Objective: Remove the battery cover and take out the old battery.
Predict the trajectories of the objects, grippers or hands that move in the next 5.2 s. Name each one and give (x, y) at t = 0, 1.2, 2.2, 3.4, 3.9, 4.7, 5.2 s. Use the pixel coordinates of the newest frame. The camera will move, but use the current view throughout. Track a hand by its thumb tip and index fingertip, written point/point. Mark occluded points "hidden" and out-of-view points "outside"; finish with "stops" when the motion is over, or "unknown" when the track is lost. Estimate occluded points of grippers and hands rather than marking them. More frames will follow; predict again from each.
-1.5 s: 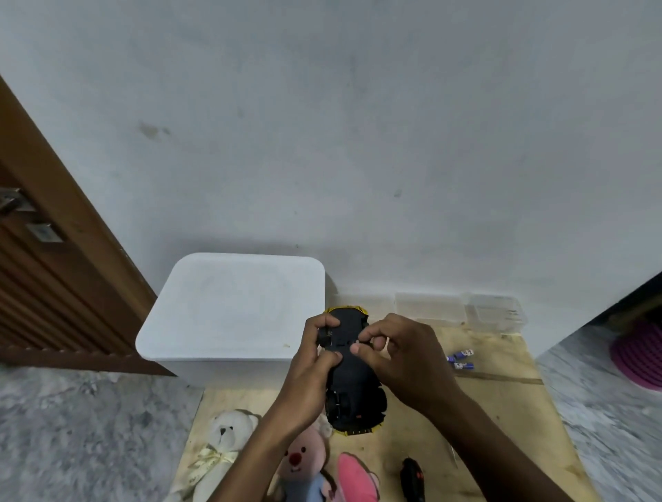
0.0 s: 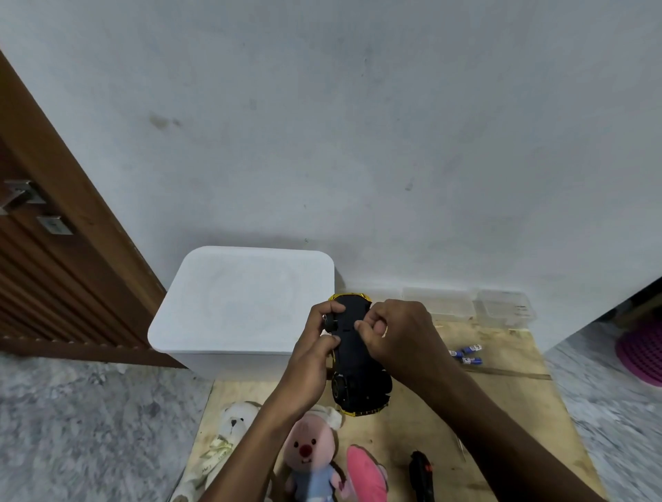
black and yellow toy car: (357, 354) (349, 351) (353, 355) (357, 339) (355, 337) (358, 343) (359, 345)
black battery cover: (357, 354) (347, 350) (428, 426) (430, 436) stops
blue and white battery: hidden hidden (355, 365) (362, 347) (361, 344) (387, 324) (408, 334)
blue and white battery: hidden hidden (353, 353) (359, 337) (357, 335) (358, 340) (359, 343)
blue and white battery: hidden hidden (352, 342) (355, 326) (354, 324) (356, 329) (356, 332)
left hand: (335, 344)/(348, 314) (325, 342)/(341, 308) (326, 344)/(344, 314) (333, 332)/(343, 295) (334, 328)/(338, 292) (338, 332)/(344, 294) (337, 334)/(347, 294)
right hand: (357, 320)/(370, 334) (355, 325)/(346, 321) (435, 420)/(427, 412) (371, 346)/(375, 331) (371, 345)/(375, 334) (394, 314)/(400, 307) (376, 336)/(369, 332)

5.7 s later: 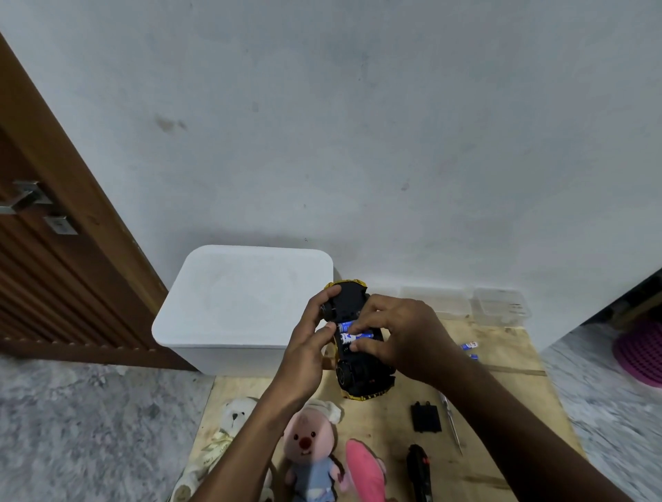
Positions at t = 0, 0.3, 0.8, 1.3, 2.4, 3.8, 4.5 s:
blue and white battery: hidden hidden hidden (385, 332) (399, 329) (402, 330) (396, 327)
right hand: (350, 346)/(349, 329) (351, 339)/(350, 327) (347, 340)/(349, 328) (352, 334)/(351, 325) (360, 321)/(364, 308) (365, 326)/(368, 312) (357, 317)/(364, 310)

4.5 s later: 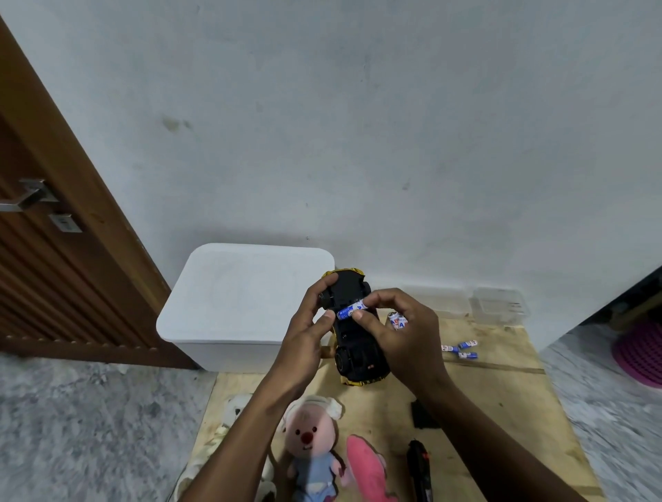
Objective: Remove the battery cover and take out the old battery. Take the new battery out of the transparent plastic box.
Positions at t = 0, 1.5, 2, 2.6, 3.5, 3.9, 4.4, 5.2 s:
black and yellow toy car: (354, 327) (386, 387) (393, 399) stops
blue and white battery: (352, 309) (481, 363) (502, 346) hidden hidden hidden (505, 305) hidden
left hand: (335, 312)/(341, 275) (376, 378)/(371, 361) (399, 340)/(394, 318) (507, 311)/(506, 299) (492, 316)/(494, 303) (505, 307)/(499, 293) (502, 281)/(500, 280) (502, 280)/(500, 279)
right hand: (358, 312)/(366, 305) (465, 324)/(474, 335) (487, 309)/(489, 327) (516, 318)/(521, 300) (504, 327)/(510, 311) (514, 309)/(515, 303) (497, 306)/(501, 308) (503, 303)/(497, 298)

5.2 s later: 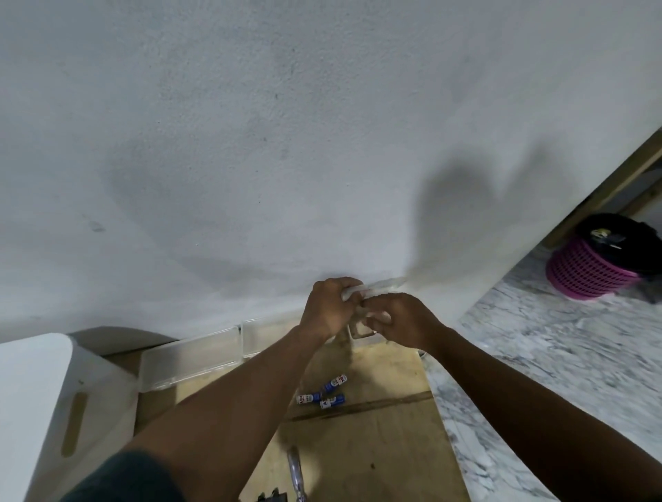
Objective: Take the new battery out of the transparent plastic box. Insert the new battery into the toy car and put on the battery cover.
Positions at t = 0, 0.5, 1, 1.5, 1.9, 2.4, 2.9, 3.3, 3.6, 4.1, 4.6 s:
black and yellow toy car: outside outside outside outside (196, 501) (203, 493) (176, 492) outside outside outside outside
blue and white battery: (308, 397) (308, 397) (308, 397) (308, 397) (311, 391) (305, 387) (241, 412) outside outside outside outside
blue and white battery: (335, 384) (335, 384) (335, 384) hidden hidden hidden hidden hidden hidden outside outside
left hand: (360, 291)/(362, 286) (361, 344)/(366, 324) (352, 339)/(358, 322) (206, 415)/(215, 406) (179, 454)/(174, 436) (179, 450)/(189, 455) (160, 431)/(176, 436) (86, 487)/(100, 467) outside/(45, 482) outside/(4, 488) outside
right hand: (368, 320)/(362, 312) (380, 342)/(376, 323) (379, 344)/(374, 324) (300, 416)/(304, 381) (309, 401)/(311, 381) (304, 399)/(314, 383) (240, 407)/(234, 411) outside outside outside outside

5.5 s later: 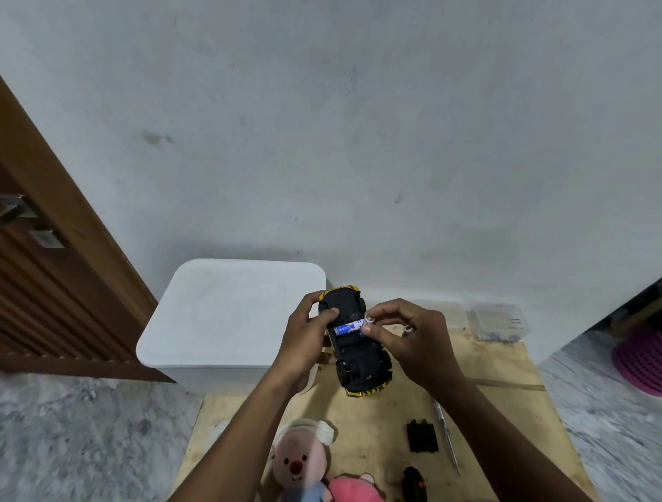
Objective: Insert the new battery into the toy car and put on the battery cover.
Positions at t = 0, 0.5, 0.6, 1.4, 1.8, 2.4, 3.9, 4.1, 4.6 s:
blue and white battery: (364, 323) (348, 330) (349, 330) (353, 329) (352, 331) hidden (354, 338) (352, 341) (348, 345)
blue and white battery: hidden hidden hidden (378, 306) (372, 305) (365, 324) (358, 347) (355, 349) (351, 356)
right hand: (366, 329)/(370, 317) (356, 343)/(346, 338) (358, 344)/(349, 340) (376, 315)/(380, 277) (366, 310)/(368, 292) (365, 330)/(363, 318) (417, 361)/(411, 353) (415, 430)/(415, 399) (418, 440)/(419, 421)

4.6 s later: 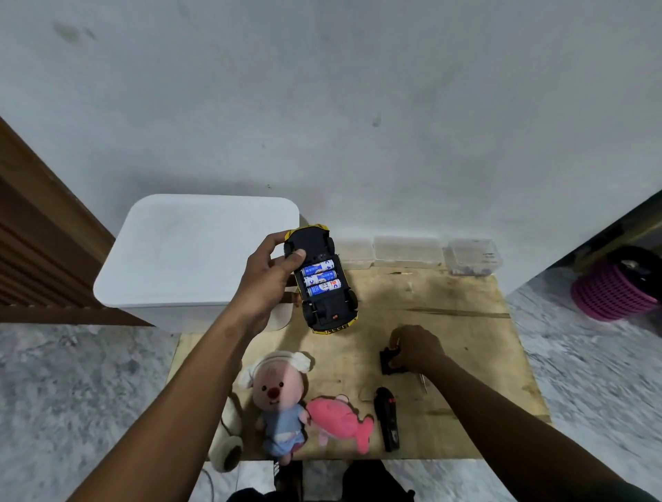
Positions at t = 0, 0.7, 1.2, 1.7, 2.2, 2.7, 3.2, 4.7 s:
black battery cover: (392, 360) (370, 287) (306, 277) (300, 290) (303, 280) (303, 272) (306, 267) (300, 266)
left hand: (301, 251)/(303, 238) (299, 250)/(301, 235) (304, 259)/(314, 241) (305, 256)/(315, 240) (309, 254)/(310, 230) (315, 259)/(305, 214) (314, 258)/(320, 224) (310, 257)/(316, 226)
right hand: (390, 364)/(392, 348) (386, 271)/(381, 269) (333, 258)/(330, 251) (326, 268)/(317, 264) (323, 269)/(329, 247) (323, 260)/(334, 237) (333, 251)/(328, 244) (324, 251)/(332, 247)

